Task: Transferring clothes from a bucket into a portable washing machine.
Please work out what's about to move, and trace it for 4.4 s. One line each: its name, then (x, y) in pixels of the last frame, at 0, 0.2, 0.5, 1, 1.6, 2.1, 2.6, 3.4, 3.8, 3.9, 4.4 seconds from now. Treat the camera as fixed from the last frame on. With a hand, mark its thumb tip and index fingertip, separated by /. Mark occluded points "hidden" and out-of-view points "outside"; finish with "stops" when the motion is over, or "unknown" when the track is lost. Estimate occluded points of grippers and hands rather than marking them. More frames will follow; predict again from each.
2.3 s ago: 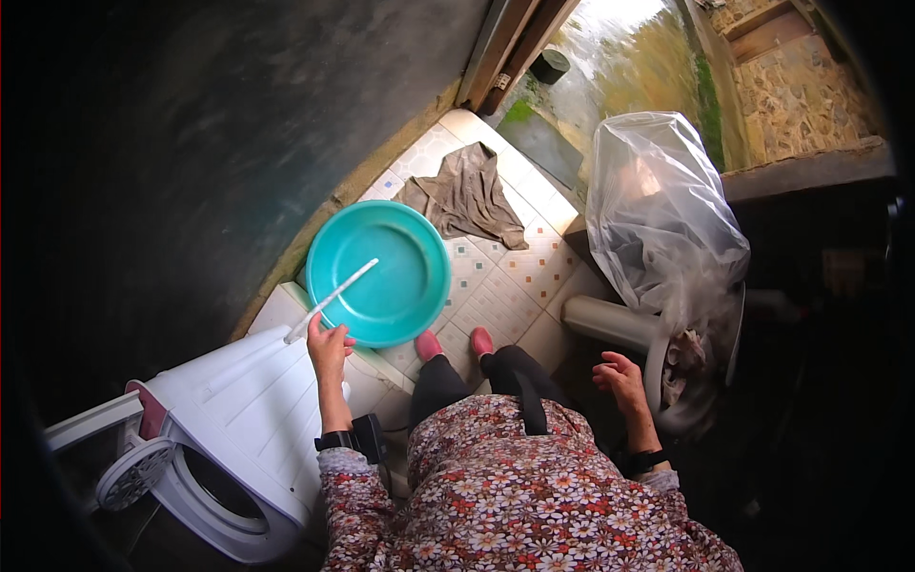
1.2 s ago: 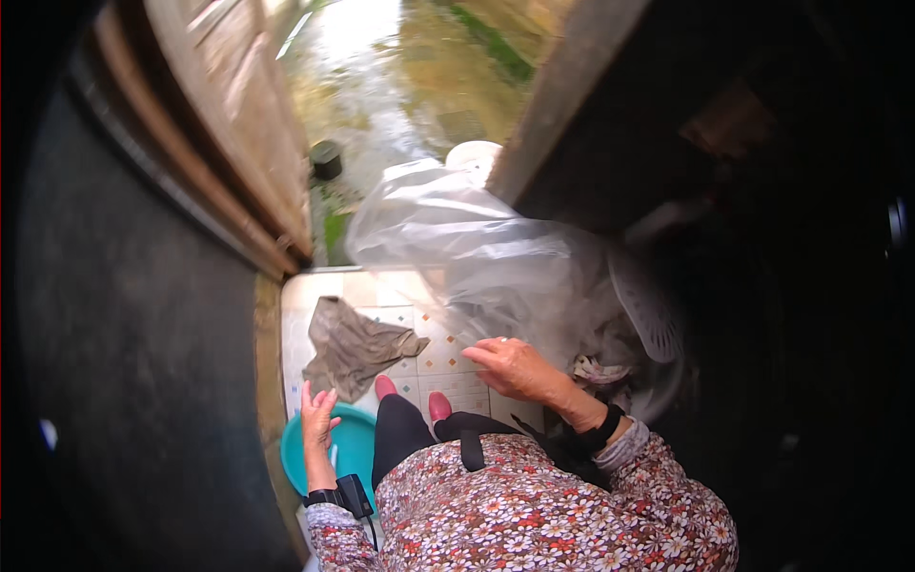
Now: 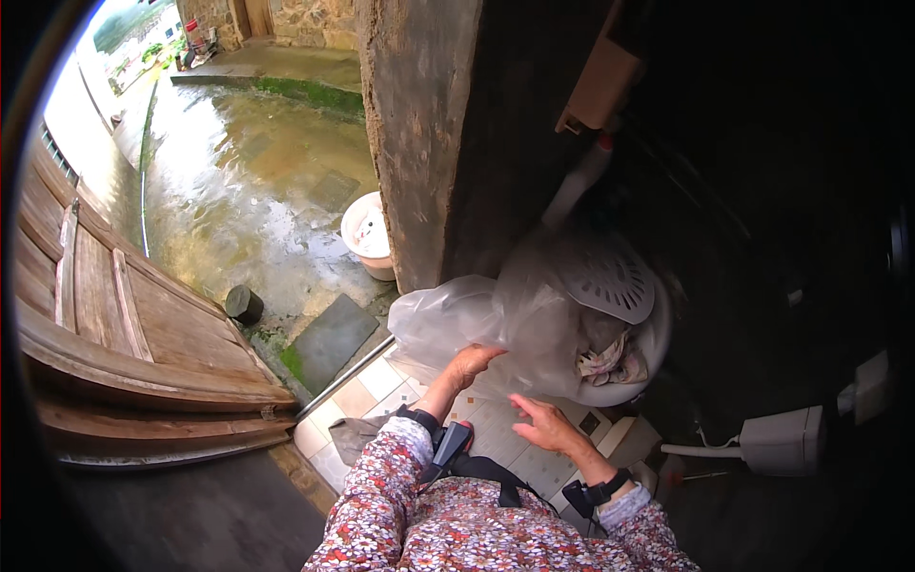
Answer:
clear plastic bag: (493, 317) (497, 308) (488, 313) (495, 322) (491, 314) (487, 317) (464, 342) stops
left hand: (504, 348)/(503, 349) (519, 343)/(516, 341) (511, 331)/(499, 316) (397, 432)/(381, 420) (412, 426)/(397, 415) (411, 431)/(398, 420) (397, 421)/(386, 411) (311, 427)/(303, 421) (303, 424)/(298, 419) (293, 421)/(288, 413) (282, 429)/(277, 421)
right hand: (517, 428)/(513, 397) (489, 385)/(492, 352) (479, 329)/(479, 309) (483, 279)/(487, 276) (495, 268)/(488, 263) (480, 309)/(483, 290) (470, 356)/(471, 320) (485, 253)/(495, 243) (506, 278)/(519, 268) (508, 283)/(518, 269) (467, 338)/(466, 325)

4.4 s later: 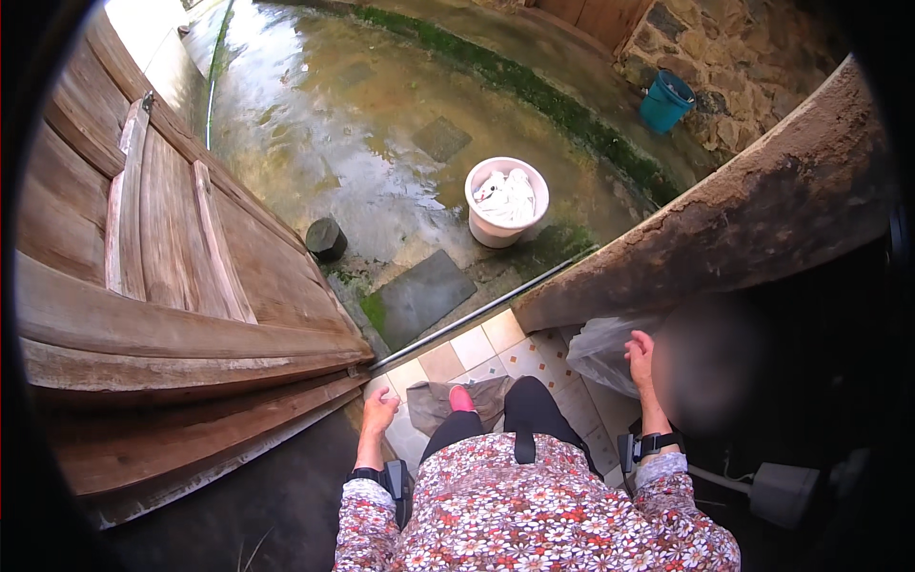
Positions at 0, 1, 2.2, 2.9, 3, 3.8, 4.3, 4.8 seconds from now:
pale pink bucket: (506, 200) (506, 200) (506, 200) (506, 200) (506, 200) (493, 214) (496, 210) (498, 204)
left hand: (397, 399)/(386, 388) (408, 290)/(399, 285) (426, 205)/(420, 206) (465, 172)/(455, 174) (471, 168)/(461, 172) (477, 168)/(473, 183) (482, 166)/(481, 172) (479, 163)/(476, 160)
right hand: (634, 345)/(633, 333) (580, 344)/(580, 336) (506, 349)/(510, 346) (441, 378)/(444, 376) (428, 376)/(429, 372) (367, 325)/(359, 322) (335, 304)/(335, 316) (367, 278)/(366, 290)

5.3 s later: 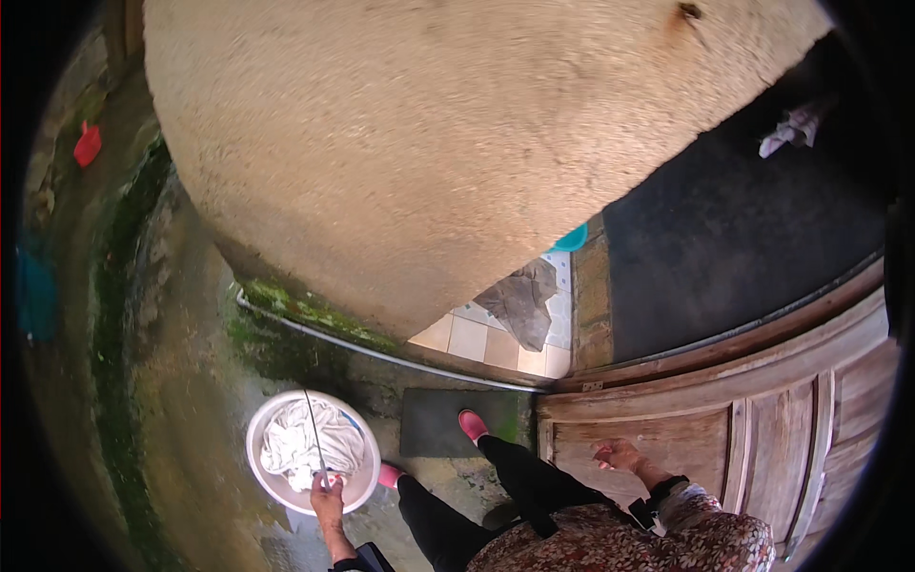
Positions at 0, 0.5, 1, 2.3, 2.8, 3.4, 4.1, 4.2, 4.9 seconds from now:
pale pink bucket: (313, 452) (336, 454) (488, 429) (650, 205) (611, 162) (592, 103) (544, 71) (540, 71) (526, 70)
white fleece garment: (310, 442) (350, 443) (521, 410) (669, 192) (629, 146) (609, 96) (559, 63) (555, 63) (536, 66)
left hand: (338, 482)/(331, 479) (340, 484)/(337, 483) (480, 482)/(466, 468) (665, 240)/(659, 228) (625, 181)/(617, 177) (599, 103)/(594, 96) (542, 67)/(540, 65) (537, 64)/(534, 62) (518, 59)/(517, 56)
right hand: (596, 457)/(592, 450) (580, 472)/(574, 464) (584, 410)/(577, 399) (666, 389)/(663, 392) (608, 453)/(609, 459) (639, 288)/(634, 294) (599, 225)/(598, 230) (593, 234)/(591, 239) (594, 185)/(593, 192)

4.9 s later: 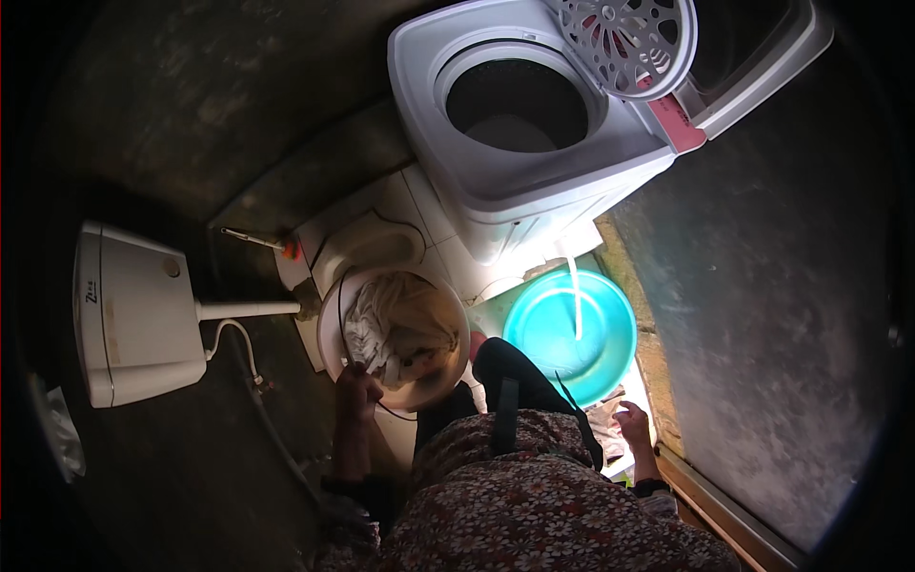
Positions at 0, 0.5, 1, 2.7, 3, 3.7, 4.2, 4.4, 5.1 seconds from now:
pale pink bucket: (395, 337) (396, 304) (390, 304) (400, 317) stops
white fleece garment: (399, 327) (402, 302) (406, 306) (394, 333) (315, 338) (241, 279) (331, 173) (327, 201) (445, 201)
left hand: (371, 378)/(365, 368) (363, 336)/(360, 330) (335, 339)/(338, 338) (349, 357)/(344, 341) (199, 379)/(189, 349) (71, 317)/(66, 287) (151, 315)/(143, 285) (197, 315)/(193, 296) (312, 343)/(304, 312)
right hand: (617, 415)/(620, 402) (608, 433)/(612, 422) (615, 412)/(619, 400) (510, 394)/(507, 367) (425, 355)/(419, 296) (308, 286)/(301, 245) (82, 140)/(97, 85) (90, 245)/(89, 203) (99, 288)/(90, 235)

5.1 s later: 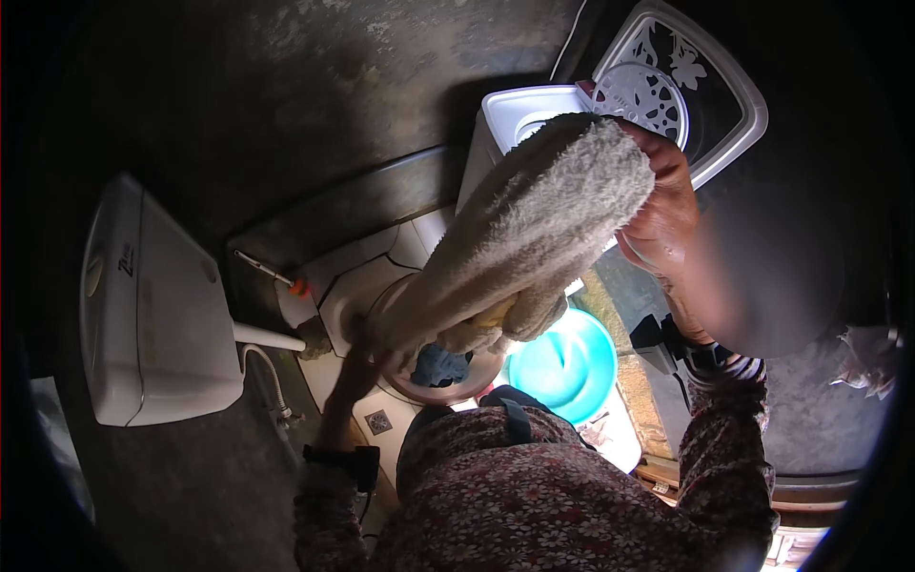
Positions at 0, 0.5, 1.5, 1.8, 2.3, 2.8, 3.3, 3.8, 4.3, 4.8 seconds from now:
white fleece garment: (515, 236) (516, 186) (629, 18) (591, 58) (550, 158) (560, 126) (545, 193) stops
left hand: (393, 358)/(380, 329) (447, 336)/(419, 298) unknown
right hand: (576, 183)/(563, 146) (630, 115)/(611, 34) outside (682, 24)/(673, 18) (659, 101)/(642, 91) (651, 81)/(635, 64) (651, 143)/(640, 129) (619, 251)/(613, 238) (594, 358)/(588, 348) (594, 374)/(589, 367)

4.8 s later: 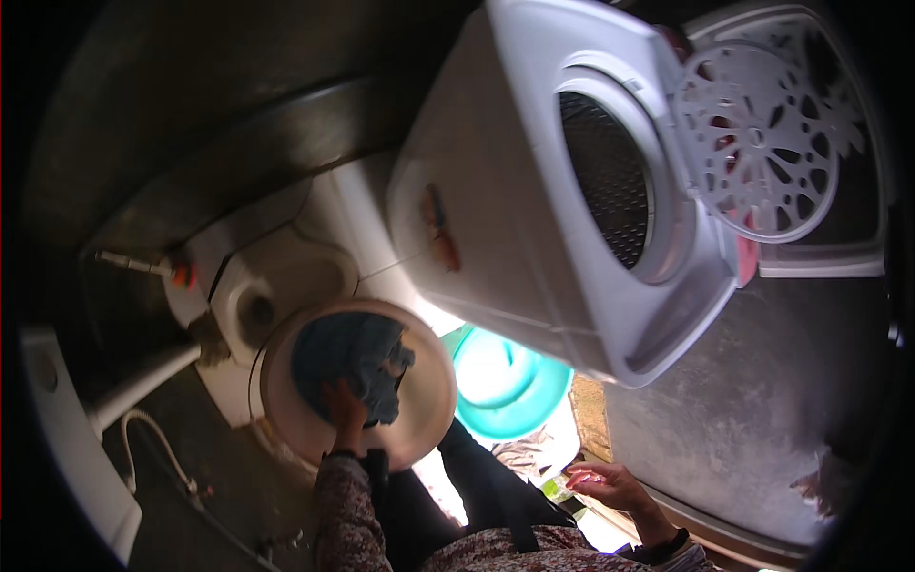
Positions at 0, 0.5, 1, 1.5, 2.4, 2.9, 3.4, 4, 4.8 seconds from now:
blue fleece garment: (350, 365) (363, 402) (304, 550) hidden hidden hidden hidden (846, 164) (877, 179)
left hand: (360, 400)/(339, 377) (345, 465)/(327, 435) outside unknown
right hand: (575, 488)/(570, 472) (566, 477)/(560, 457) (500, 479)/(484, 449) (361, 472)/(331, 391) unknown

